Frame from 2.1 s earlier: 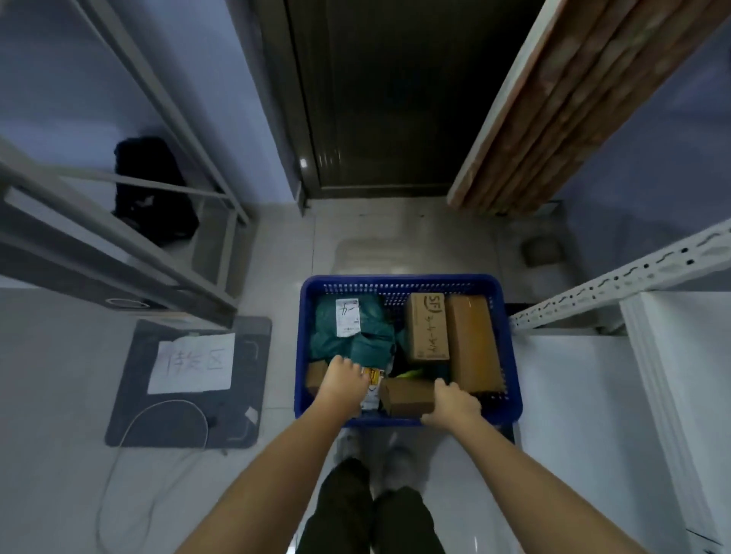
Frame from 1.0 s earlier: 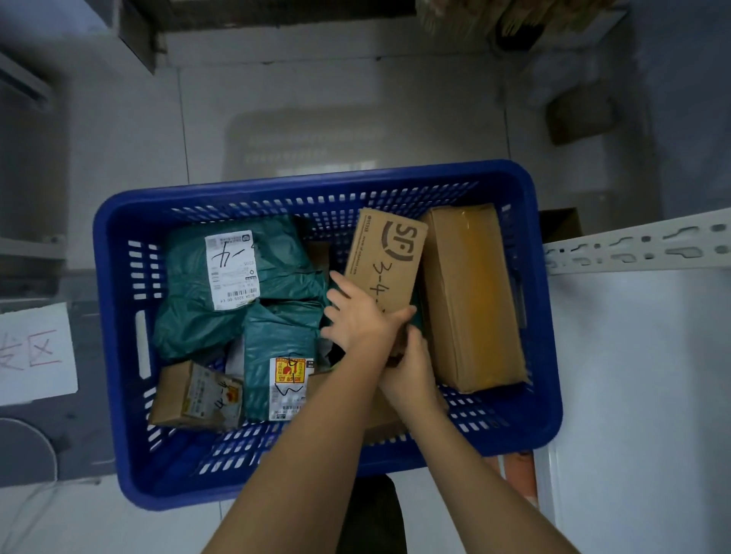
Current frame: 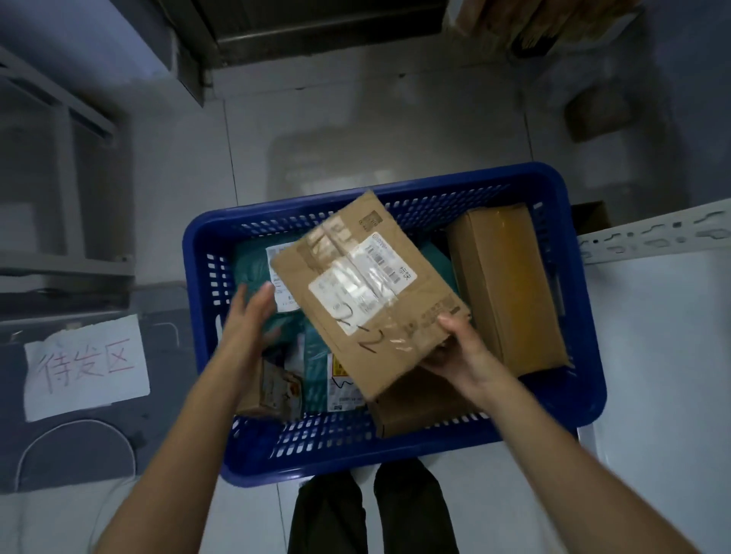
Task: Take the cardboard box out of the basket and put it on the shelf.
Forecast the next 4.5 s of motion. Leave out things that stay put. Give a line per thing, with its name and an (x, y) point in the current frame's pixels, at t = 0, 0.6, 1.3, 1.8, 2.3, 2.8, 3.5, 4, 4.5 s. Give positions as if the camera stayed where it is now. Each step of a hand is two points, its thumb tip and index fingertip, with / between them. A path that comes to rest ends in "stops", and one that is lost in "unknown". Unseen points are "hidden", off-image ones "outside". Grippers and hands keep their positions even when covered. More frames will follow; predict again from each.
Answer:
cardboard box marked 2-2: (369, 295) (431, 349) hidden hidden hidden hidden hidden hidden hidden
left hand: (274, 282)/(258, 278) (342, 326)/(329, 281) unknown
right hand: (434, 322)/(416, 305) (576, 301)/(526, 270) unknown

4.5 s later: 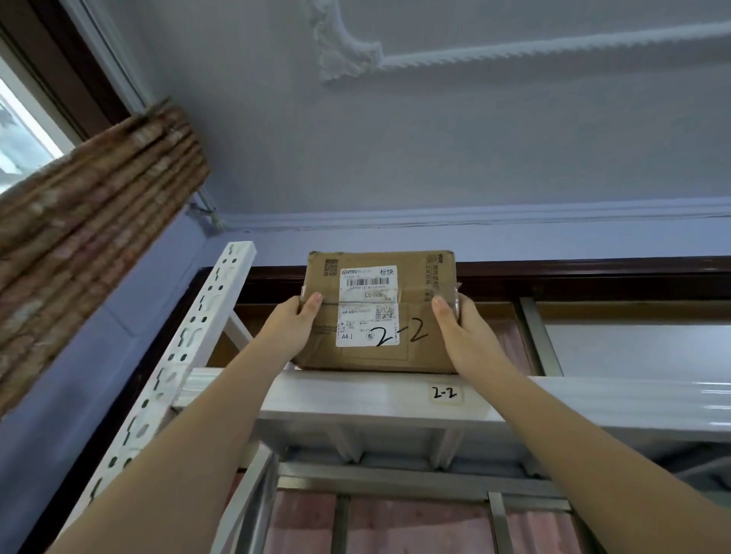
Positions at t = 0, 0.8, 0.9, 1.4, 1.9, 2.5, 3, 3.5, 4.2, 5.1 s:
cardboard box marked 2-2: (378, 312) (371, 328) (371, 326) (372, 328) (416, 334) hidden hidden hidden hidden hidden
left hand: (318, 287)/(318, 306) (312, 311)/(303, 327) (311, 311)/(303, 326) (316, 328)/(307, 313) (155, 509)/(157, 449) unknown
right hand: (436, 292)/(438, 285) (419, 314)/(437, 322) (418, 315)/(438, 323) (381, 313)/(388, 281) (188, 530)/(221, 439) unknown

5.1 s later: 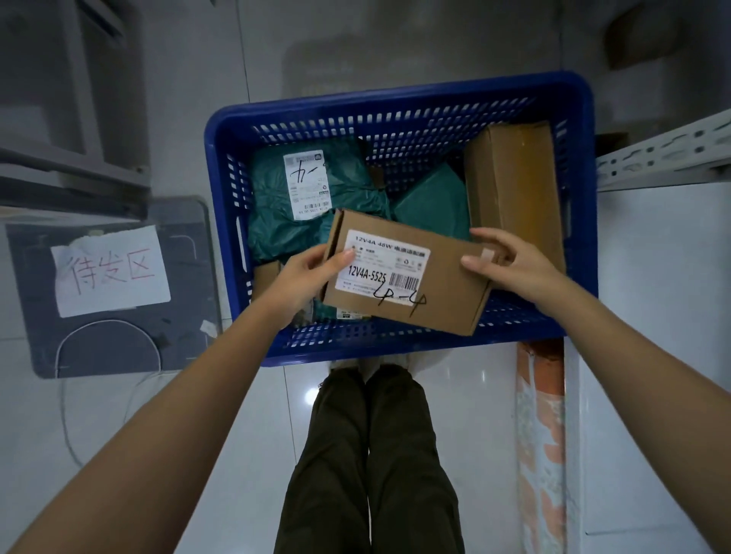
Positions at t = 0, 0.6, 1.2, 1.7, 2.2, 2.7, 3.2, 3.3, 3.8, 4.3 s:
flat cardboard box marked 4-4: (409, 274) (448, 267) hidden hidden hidden hidden hidden hidden hidden outside
left hand: (353, 252)/(358, 246) (240, 209)/(314, 228) unknown
right hand: (462, 255)/(466, 227) (631, 256)/(609, 212) unknown

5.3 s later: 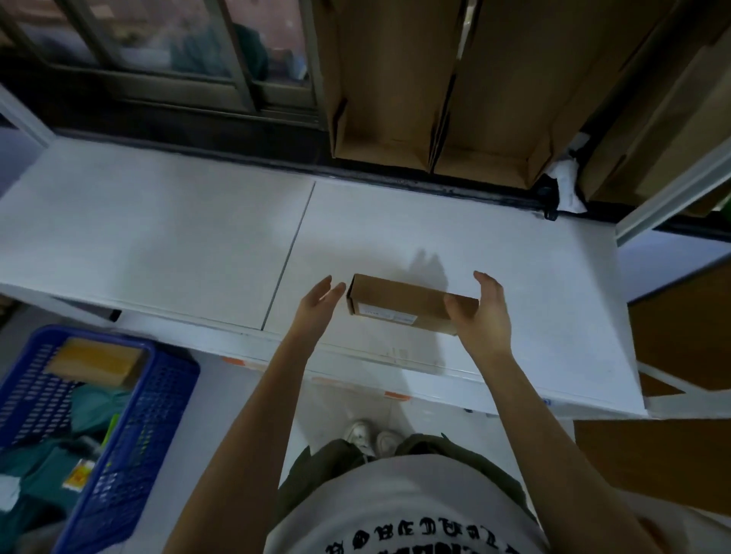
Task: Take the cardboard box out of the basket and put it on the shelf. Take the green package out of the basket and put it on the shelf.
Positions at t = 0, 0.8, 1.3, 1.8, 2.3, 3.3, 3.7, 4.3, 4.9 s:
flat cardboard box marked 4-4: (411, 305) (393, 311) stops
left hand: (343, 285)/(331, 276) (260, 483)/(225, 468) outside outside outside outside outside (75, 454)/(69, 456) (52, 474)/(50, 494)
right hand: (450, 293)/(476, 270) (295, 439)/(268, 415) (212, 497)/(187, 471) (111, 513)/(95, 472) (24, 468)/(14, 436) outside outside (96, 432)/(105, 422) (82, 459)/(80, 458)

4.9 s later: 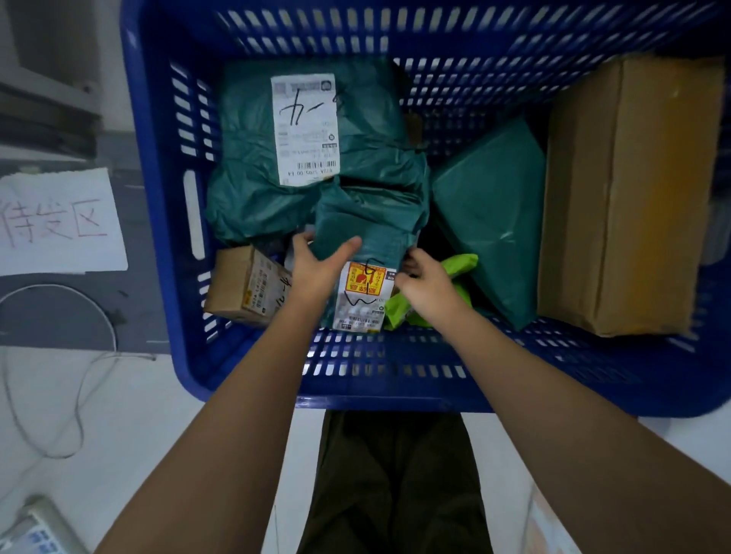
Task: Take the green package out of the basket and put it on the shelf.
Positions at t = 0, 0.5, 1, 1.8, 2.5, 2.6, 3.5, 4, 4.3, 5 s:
green package with yellow fragile sticker: (360, 257) (333, 263) (290, 259) hidden hidden hidden hidden hidden hidden hidden
left hand: (357, 239)/(319, 231) (318, 250)/(296, 247) (231, 272)/(249, 277) unknown
right hand: (392, 273)/(388, 252) (419, 300)/(452, 271) (373, 308)/(413, 258) unknown

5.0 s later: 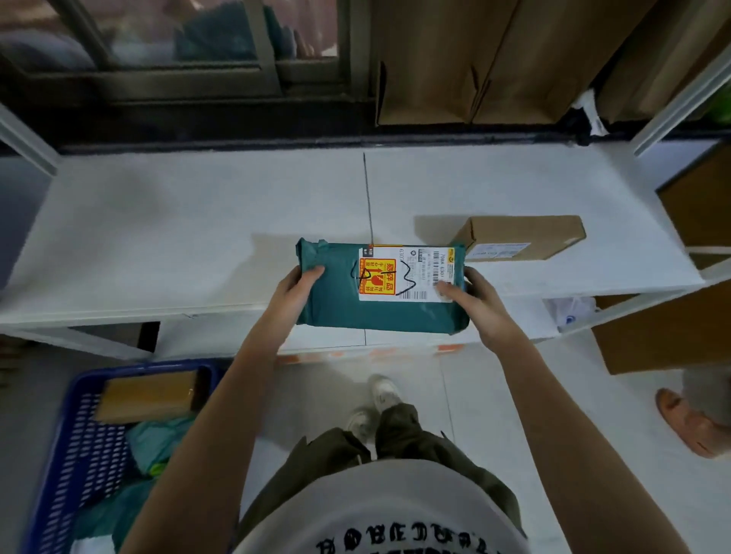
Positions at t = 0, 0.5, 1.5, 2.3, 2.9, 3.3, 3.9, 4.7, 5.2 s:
green package with yellow fragile sticker: (382, 287) (374, 251) (374, 244) (372, 242) (359, 246) (359, 246) (359, 246) hidden hidden
left hand: (321, 262)/(322, 259) (325, 268)/(316, 245) (325, 269)/(313, 246) (320, 265)/(313, 239) (302, 299)/(282, 288) (289, 406)/(258, 398) outside outside outside
right hand: (436, 282)/(440, 268) (420, 257)/(421, 243) (420, 258)/(427, 243) (418, 272)/(427, 252) (351, 323)/(354, 311) (317, 354)/(292, 342) (215, 498)/(188, 490) (69, 540)/(60, 515) (78, 527)/(87, 502)

